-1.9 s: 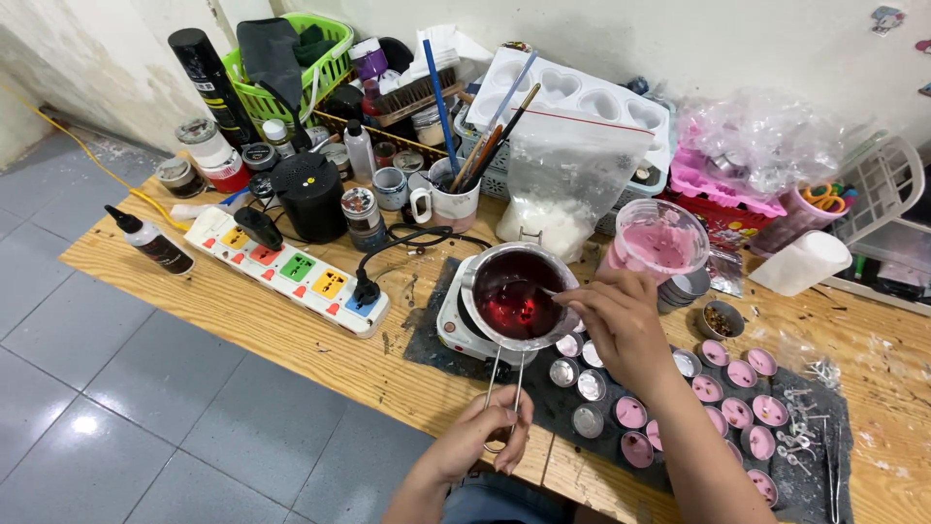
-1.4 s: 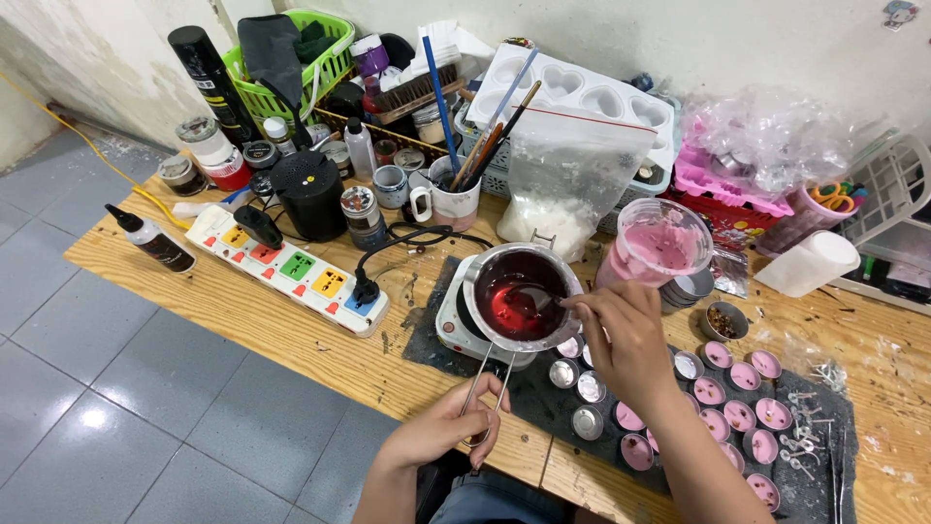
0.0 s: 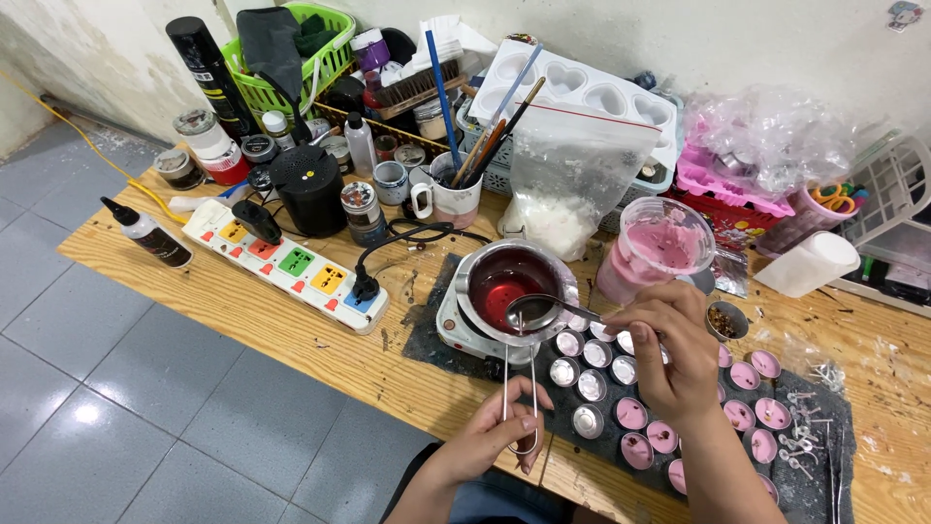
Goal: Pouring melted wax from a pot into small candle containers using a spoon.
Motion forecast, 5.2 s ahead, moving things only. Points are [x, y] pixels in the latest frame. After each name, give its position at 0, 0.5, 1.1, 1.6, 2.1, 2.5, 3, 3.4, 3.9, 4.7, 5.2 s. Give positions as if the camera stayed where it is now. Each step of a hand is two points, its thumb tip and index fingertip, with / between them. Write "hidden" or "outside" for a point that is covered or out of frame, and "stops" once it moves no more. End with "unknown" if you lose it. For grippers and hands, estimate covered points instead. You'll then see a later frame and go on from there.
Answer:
steel melting pot with wire handle: [515, 293] [514, 292] [515, 292] [514, 292] [516, 300] [524, 300] [522, 299] [519, 296] [523, 292] [534, 290] [533, 291]
metal spoon: [560, 307] [564, 309] [565, 310] [570, 304] [559, 285] stops
metal tweezers: [835, 466] [835, 466] [835, 466] [835, 466] [835, 466] [835, 466] [890, 457] [663, 391] [596, 349] outside [888, 521]
left hand: [536, 420]/[545, 405] [542, 414]/[552, 407] [541, 414]/[550, 406] [548, 413]/[560, 410] [585, 408]/[596, 414] [612, 390]/[625, 401] [616, 390]/[627, 402] [602, 404]/[614, 415] [595, 407]/[607, 418] [587, 399]/[598, 414] [586, 404]/[596, 416]
right hand: [631, 316]/[613, 316] [632, 332]/[620, 330] [618, 329]/[607, 327] [627, 324]/[617, 324] [616, 317]/[616, 294] [865, 446]/[890, 450] [866, 472]/[881, 480] [664, 400]/[671, 378] [611, 367]/[616, 355] outside outside/[890, 523]

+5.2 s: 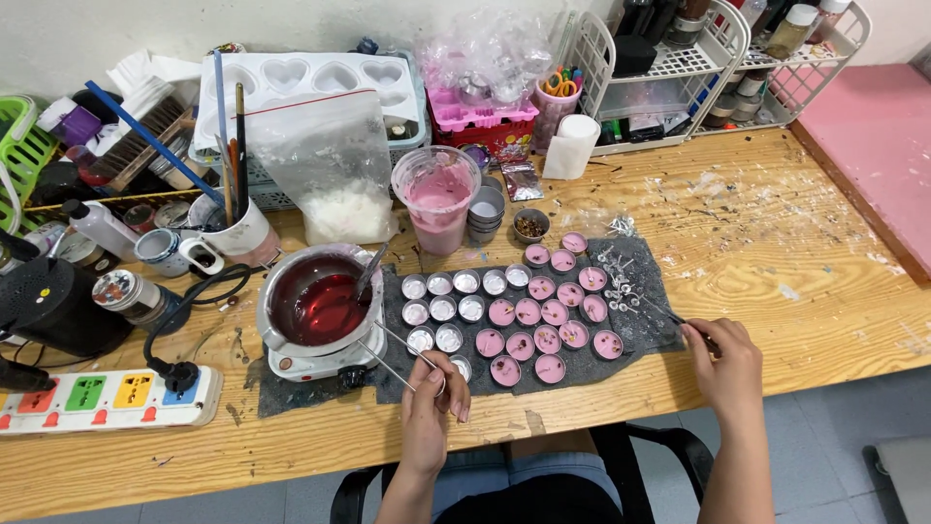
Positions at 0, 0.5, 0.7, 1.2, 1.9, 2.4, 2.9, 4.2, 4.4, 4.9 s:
metal tweezers: [684, 323] [681, 316] [675, 308] [674, 298] [624, 310] [702, 331] [660, 324] [657, 319] [648, 320] [650, 322]
left hand: [437, 369]/[451, 374] [439, 370]/[454, 377] [440, 371]/[453, 377] [450, 383]/[457, 370] [390, 402]/[411, 410] [471, 398]/[469, 387] [549, 357]/[545, 339] [570, 327]/[577, 321] stops
right hand: [683, 329]/[687, 323] [679, 319]/[684, 314] [684, 314]/[688, 309] [692, 309]/[699, 303] [643, 319]/[645, 308] [680, 327]/[688, 312] [642, 319]/[653, 312] [642, 314]/[656, 310] [631, 317]/[644, 311] [632, 317]/[647, 314]

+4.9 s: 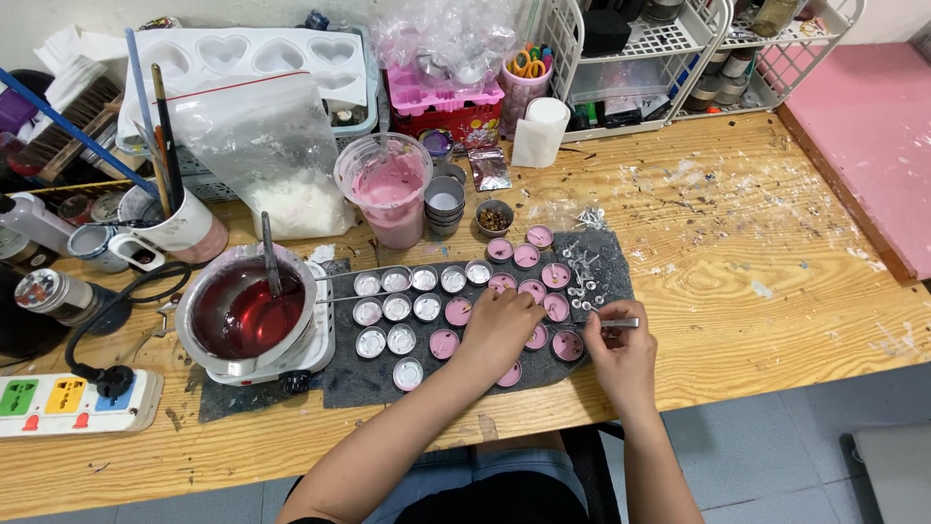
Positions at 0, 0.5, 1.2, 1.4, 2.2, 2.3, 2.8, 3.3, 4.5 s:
metal tweezers: [605, 323] [616, 327] [633, 343] [634, 349] [635, 315] [633, 313] [658, 300] [542, 308] [566, 270]
pink tealight candle: [458, 311] [458, 311] [458, 311] [458, 311] [458, 311] [458, 311] [458, 311] [458, 311] [492, 283]
left hand: [526, 328]/[535, 316] [540, 318]/[537, 311] [546, 317]/[552, 308] [548, 322]/[550, 314] [465, 351]/[467, 328] [446, 353]/[450, 333] [319, 422]/[346, 349] [280, 367]/[322, 367] [382, 283]/[377, 279]
right hand: [589, 316]/[605, 313] [600, 318]/[614, 312] [606, 328]/[630, 325] [609, 331]/[636, 332] [618, 298]/[630, 294] [614, 299]/[623, 293] [641, 291]/[658, 289] [535, 305]/[542, 292] [542, 274]/[555, 256]

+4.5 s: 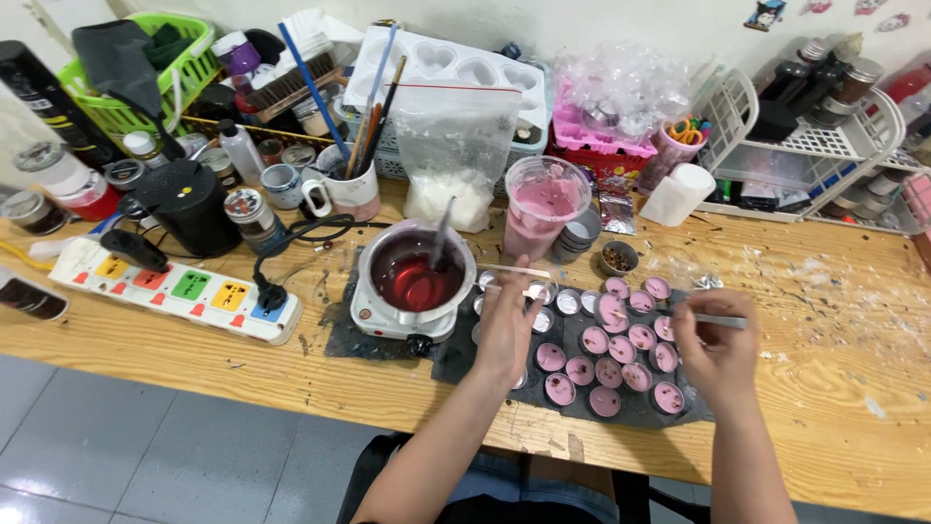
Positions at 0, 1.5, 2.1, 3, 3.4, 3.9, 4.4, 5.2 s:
metal spoon: [441, 236] [441, 236] [441, 236] [441, 236] [441, 236] [441, 236] [441, 236] [468, 279]
metal tweezers: [701, 317] [597, 276] [597, 325] [417, 255] [453, 246] [629, 319] [541, 323] [494, 342]
pink tealight candle: [612, 311] [406, 268] stops
pink tealight candle: [550, 357] [550, 357] [550, 357] [396, 289] [403, 292] stops
left hand: [521, 281]/[514, 277] [393, 361]/[430, 350] [403, 361]/[438, 350] [403, 364]/[440, 356] [408, 366]/[442, 354] [429, 365]/[464, 358] stops
right hand: [674, 315]/[693, 302] [586, 280]/[595, 269] [582, 333]/[587, 323] [426, 269]/[425, 247] [458, 256]/[461, 238] [626, 315]/[631, 306] [537, 324]/[551, 321] [512, 293]/[522, 279]

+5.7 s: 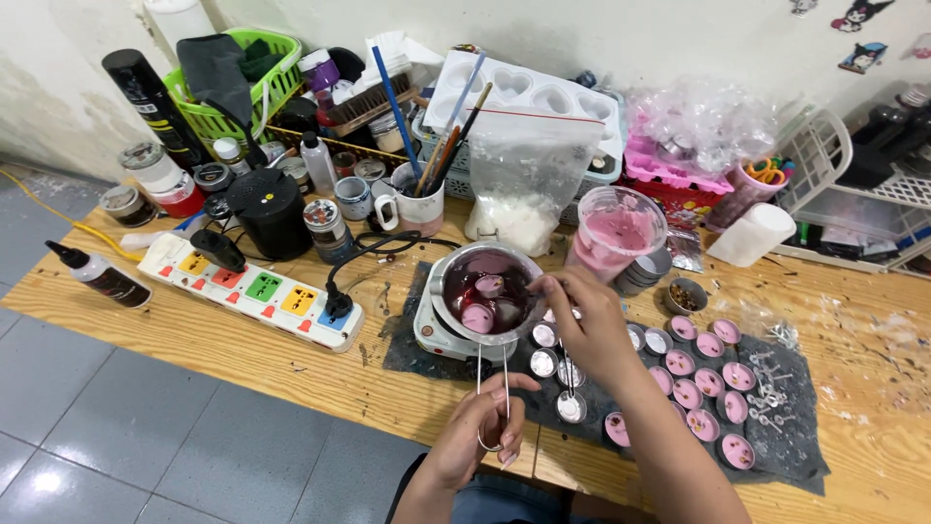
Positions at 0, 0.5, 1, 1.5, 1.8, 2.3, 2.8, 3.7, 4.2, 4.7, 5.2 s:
metal spoon: [524, 303] [526, 279] [522, 289] [516, 272] [516, 280] [529, 286] [523, 269] [542, 252] [527, 291] [529, 286] [527, 268]
left hand: [501, 388]/[533, 390] [518, 381]/[550, 391] [535, 375]/[557, 383] stops
right hand: [548, 283]/[539, 285] [555, 302]/[549, 285] [541, 313]/[538, 299] [532, 306]/[525, 285] [542, 310]/[537, 294] [569, 263]/[556, 269] [553, 286]/[552, 277] [597, 254]/[584, 254] [547, 301]/[546, 293] [560, 266]/[545, 270] [588, 256]/[570, 257]

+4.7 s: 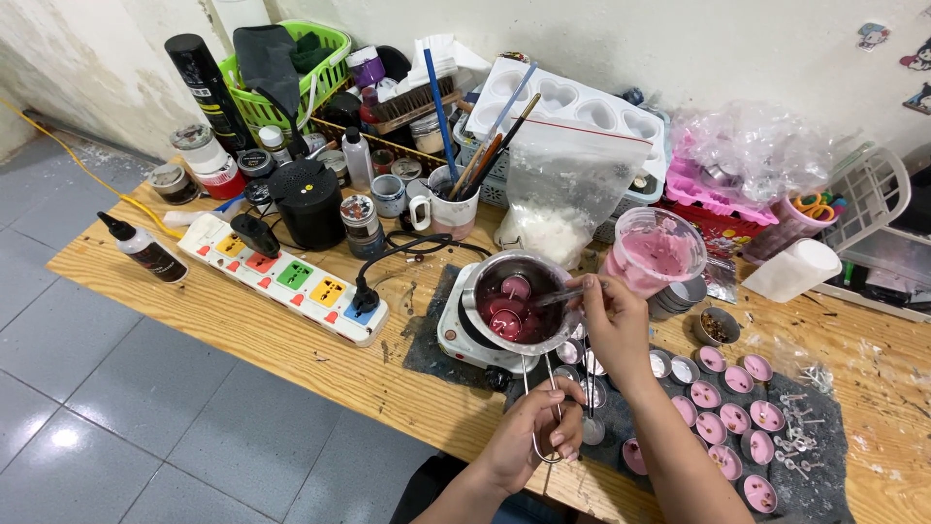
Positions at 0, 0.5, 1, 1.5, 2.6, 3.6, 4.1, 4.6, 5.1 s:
right hand: [587, 281]/[571, 284] [617, 273]/[598, 273] [582, 303]/[579, 296] [567, 318]/[565, 305] [586, 292]/[580, 290] [581, 300]/[579, 292] [562, 317]/[558, 302] [581, 287]/[575, 286] [611, 266]/[593, 269]

